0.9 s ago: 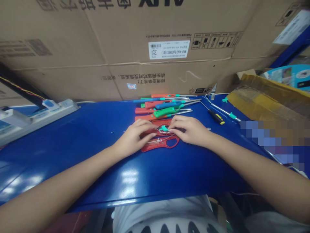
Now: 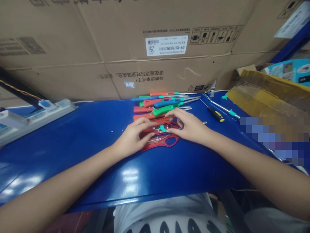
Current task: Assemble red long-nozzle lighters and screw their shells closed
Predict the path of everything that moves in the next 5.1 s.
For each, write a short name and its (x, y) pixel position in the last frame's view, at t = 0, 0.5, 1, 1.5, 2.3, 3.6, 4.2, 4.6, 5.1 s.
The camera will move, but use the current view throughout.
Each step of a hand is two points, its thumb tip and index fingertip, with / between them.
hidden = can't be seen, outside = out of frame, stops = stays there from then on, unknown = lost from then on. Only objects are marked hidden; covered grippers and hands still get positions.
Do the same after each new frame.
red long-nozzle lighter body: (159, 133) (158, 132) (162, 131) (165, 135) (164, 145) (161, 141) (164, 144) (163, 142) (161, 142)
red lighter shell cover: (158, 142) (158, 142) (158, 142) (166, 142) (163, 144) (158, 139) (161, 142) (161, 140) (159, 140)
small green trigger: (162, 129) (164, 133) (165, 130) (168, 137) (166, 144) (166, 139) (170, 143) (169, 139) (166, 138)
left hand: (153, 133)/(158, 125) (162, 135)/(162, 130) (161, 134)/(161, 130) (162, 143)/(165, 138) (158, 150)/(167, 144) (150, 146)/(151, 140) (160, 146)/(159, 148) (158, 148)/(162, 137) (156, 146)/(160, 138)
right hand: (168, 130)/(166, 120) (168, 131)/(167, 130) (183, 129)/(183, 129) (187, 138)/(187, 137) (173, 148)/(174, 142) (180, 138)/(178, 138) (176, 149)/(172, 138) (177, 145)/(171, 137) (175, 142)/(175, 141)

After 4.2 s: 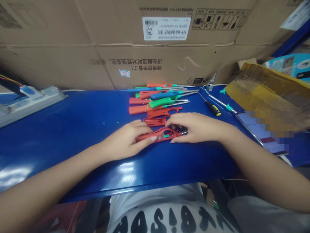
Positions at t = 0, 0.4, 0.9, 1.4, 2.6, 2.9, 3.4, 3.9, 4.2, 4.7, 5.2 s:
red lighter shell cover: (157, 135) (157, 133) (155, 132) (155, 130) (153, 119) (153, 119) (150, 121) stops
small green trigger: (166, 135) (165, 132) (162, 130) (161, 128) (161, 130) stops
left hand: (156, 138)/(155, 141) (154, 140)/(158, 129) (152, 138)/(156, 130) (151, 136)/(155, 128) (146, 125)/(146, 117) (144, 123)/(145, 117) (149, 137)/(149, 134) (148, 138)/(152, 137) (147, 139)/(151, 138) (148, 138)/(150, 137) (147, 136)/(149, 136)
right hand: (172, 142)/(168, 131) (173, 138)/(167, 130) (171, 135)/(171, 134) (179, 132)/(179, 129) (178, 130)/(178, 130) (179, 130)/(177, 131) (178, 128)/(176, 131) (176, 129)/(175, 132) (176, 129)/(177, 134) (181, 132)/(181, 137) (168, 132)/(165, 133)

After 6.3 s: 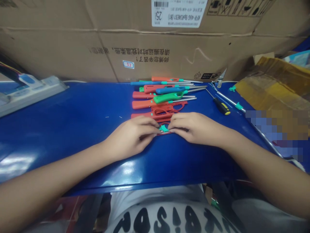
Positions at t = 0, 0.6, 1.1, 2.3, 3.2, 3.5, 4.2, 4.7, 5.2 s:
red long-nozzle lighter body: (160, 131) (160, 133) (158, 132) (158, 132) (160, 131) (162, 132) (161, 130) (157, 117) (158, 115)
red lighter shell cover: (154, 116) (154, 116) (154, 115) (155, 131) (160, 130) (162, 131) (161, 130) (156, 116) (156, 114)
small green trigger: (163, 129) (163, 130) (163, 129) (164, 128) hidden hidden hidden hidden (163, 112)
left hand: (155, 134)/(163, 135) (151, 137)/(163, 135) (142, 121)/(144, 114) (147, 138)/(149, 133) (156, 133)/(153, 133) (161, 138)/(156, 132) (157, 137)/(154, 128) (148, 123)/(148, 116) (150, 115)/(146, 128)
right hand: (172, 131)/(169, 133) (173, 125)/(169, 126) (171, 119)/(170, 114) (178, 132)/(179, 132) (167, 133)/(170, 129) (168, 129)/(173, 132) (170, 138)/(167, 129) (197, 110)/(194, 110) (187, 114)/(180, 115)

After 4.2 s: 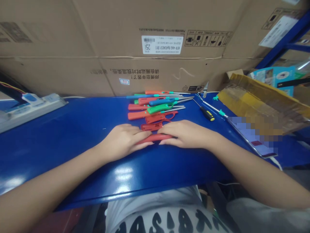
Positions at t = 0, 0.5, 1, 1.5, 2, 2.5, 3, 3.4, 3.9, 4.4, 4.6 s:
red long-nozzle lighter body: (155, 138) (151, 126) (151, 125) (153, 136) (157, 141) (163, 144) (159, 139) (160, 131) stops
red lighter shell cover: (154, 137) (150, 125) (149, 124) (151, 135) (155, 141) (159, 144) (156, 139) (157, 132) stops
small green trigger: hidden hidden (155, 122) (161, 131) (167, 139) (172, 142) (170, 135) (170, 129) stops
black and yellow screwdriver: (206, 113) (206, 113) (206, 113) (206, 113) (203, 109) (157, 110) (136, 117) (170, 103) (172, 109) stops
tiny silver screw: (117, 128) (117, 128) (117, 128) (117, 128) (117, 128) (117, 128) (116, 123) (147, 124) (150, 134) (150, 137) (151, 137)
left hand: (150, 144)/(148, 137) (143, 132)/(143, 126) (143, 125)/(141, 136) (148, 144)/(147, 135) (146, 147)/(148, 140) (149, 154)/(155, 146) (151, 150)/(154, 140) (152, 141)/(154, 130) (154, 143)/(154, 131) (152, 141)/(153, 139) (152, 141)/(154, 139)
right hand: (163, 144)/(160, 137) (185, 118)/(182, 118) (175, 123)/(170, 123) (173, 133)/(174, 135) (201, 113)/(205, 108) (157, 110)/(153, 110) (141, 116)/(137, 119) (172, 98)/(169, 101) (177, 98)/(173, 104) stops

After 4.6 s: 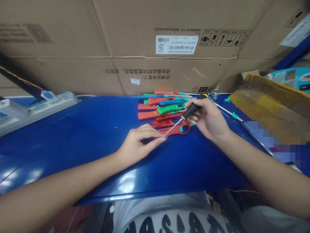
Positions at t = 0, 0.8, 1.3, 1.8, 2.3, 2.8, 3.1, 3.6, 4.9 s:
red long-nozzle lighter body: (171, 131) (170, 132) (168, 132) (169, 132) (170, 134) (170, 136) (170, 135) (171, 137) (173, 137)
red lighter shell cover: (170, 131) (168, 132) (167, 132) (168, 133) (169, 134) (169, 135) (169, 135) (170, 137) (172, 137)
small green trigger: (181, 129) (180, 130) (181, 130) (182, 131) (182, 132) (183, 132) (184, 133) stops
black and yellow screwdriver: (189, 111) (170, 104) (168, 108) (167, 110) (166, 113) (165, 111) (169, 116) (164, 113) (168, 118)
left hand: (165, 141)/(167, 140) (169, 145)/(168, 141) (163, 142)/(165, 129) (163, 140)/(166, 130) (163, 142)/(164, 134) (165, 145)/(163, 138) (165, 144)/(163, 138) (165, 146)/(165, 136) (167, 147)/(171, 133)
right hand: (193, 101)/(188, 107) (167, 114)/(164, 81) (164, 116)/(165, 90) (165, 118)/(163, 95) (166, 121)/(161, 99) (168, 116)/(160, 92) (166, 120)/(163, 97) (167, 117)/(156, 94) (174, 111)/(160, 99)

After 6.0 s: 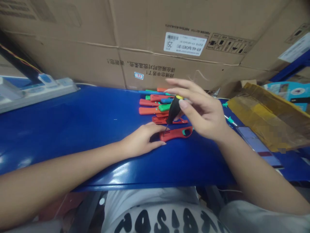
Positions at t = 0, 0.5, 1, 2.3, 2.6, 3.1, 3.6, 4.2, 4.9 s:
black and yellow screwdriver: (173, 111) (173, 112) (177, 114) (174, 116) (173, 114) (174, 115) (170, 113) (174, 119) (174, 117)
right hand: (179, 107)/(166, 96) (175, 111)/(165, 98) (174, 112)/(167, 102) (177, 114)/(162, 106) (177, 112)/(161, 105) (170, 114)/(162, 106) (175, 111)/(159, 103) (171, 118)/(167, 111) (173, 119)/(164, 114)

